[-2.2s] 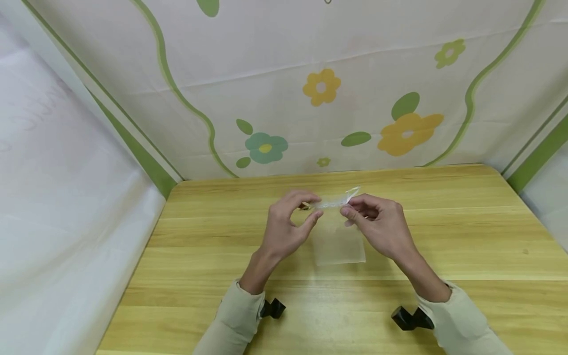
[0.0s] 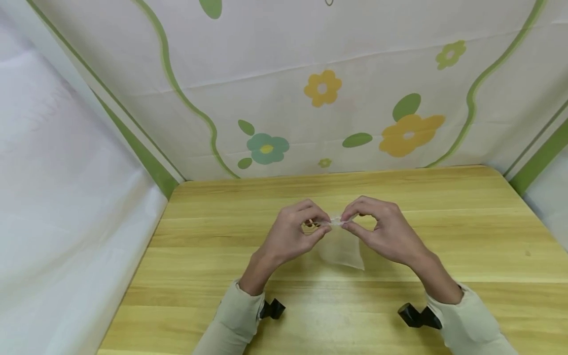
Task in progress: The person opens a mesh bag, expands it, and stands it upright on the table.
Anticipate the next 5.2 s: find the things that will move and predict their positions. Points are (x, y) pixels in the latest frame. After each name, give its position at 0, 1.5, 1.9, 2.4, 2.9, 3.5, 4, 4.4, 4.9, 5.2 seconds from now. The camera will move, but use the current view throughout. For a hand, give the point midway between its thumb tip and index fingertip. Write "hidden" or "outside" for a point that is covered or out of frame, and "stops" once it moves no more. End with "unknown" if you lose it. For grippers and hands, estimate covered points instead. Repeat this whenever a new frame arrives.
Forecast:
white mesh drawstring bag: (339, 244) (331, 243) (331, 240) (329, 236) (331, 237) (328, 240) (331, 231) (332, 235) (330, 241) (329, 230)
left hand: (330, 228) (323, 229) (319, 229) (322, 227) (318, 229) (314, 231) (320, 225) (318, 228) (316, 227) (318, 223)

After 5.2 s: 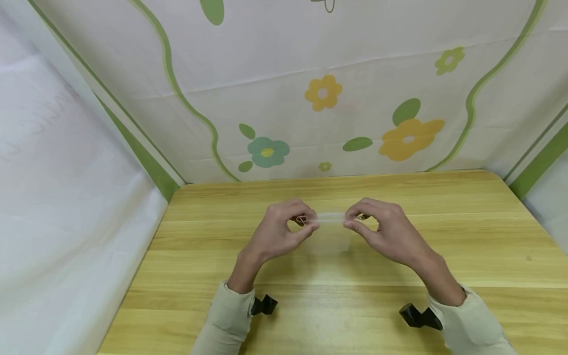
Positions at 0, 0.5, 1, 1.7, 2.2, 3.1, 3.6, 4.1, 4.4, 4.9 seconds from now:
white mesh drawstring bag: (329, 234) (331, 236) (330, 235) (335, 207) (337, 201) (331, 227) (331, 224) (325, 214) (320, 219) (326, 231)
left hand: (318, 226) (317, 216) (316, 213) (313, 205) (310, 207) (321, 220) (314, 206) (304, 199) (302, 199) (313, 207)
right hand: (348, 227) (349, 219) (351, 217) (370, 195) (372, 189) (343, 223) (348, 216) (346, 214) (338, 224) (342, 214)

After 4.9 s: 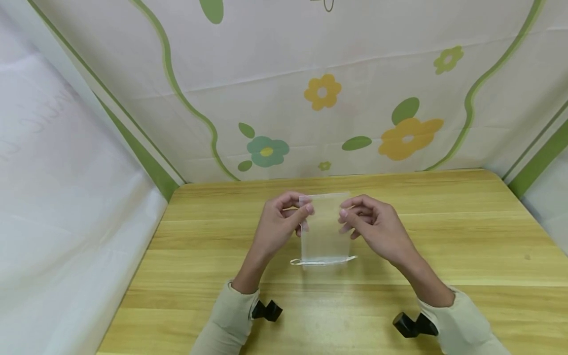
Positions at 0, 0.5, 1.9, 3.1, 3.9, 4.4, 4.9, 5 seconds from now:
left hand: (312, 206) (316, 210) (316, 212) (314, 216) (322, 214) stops

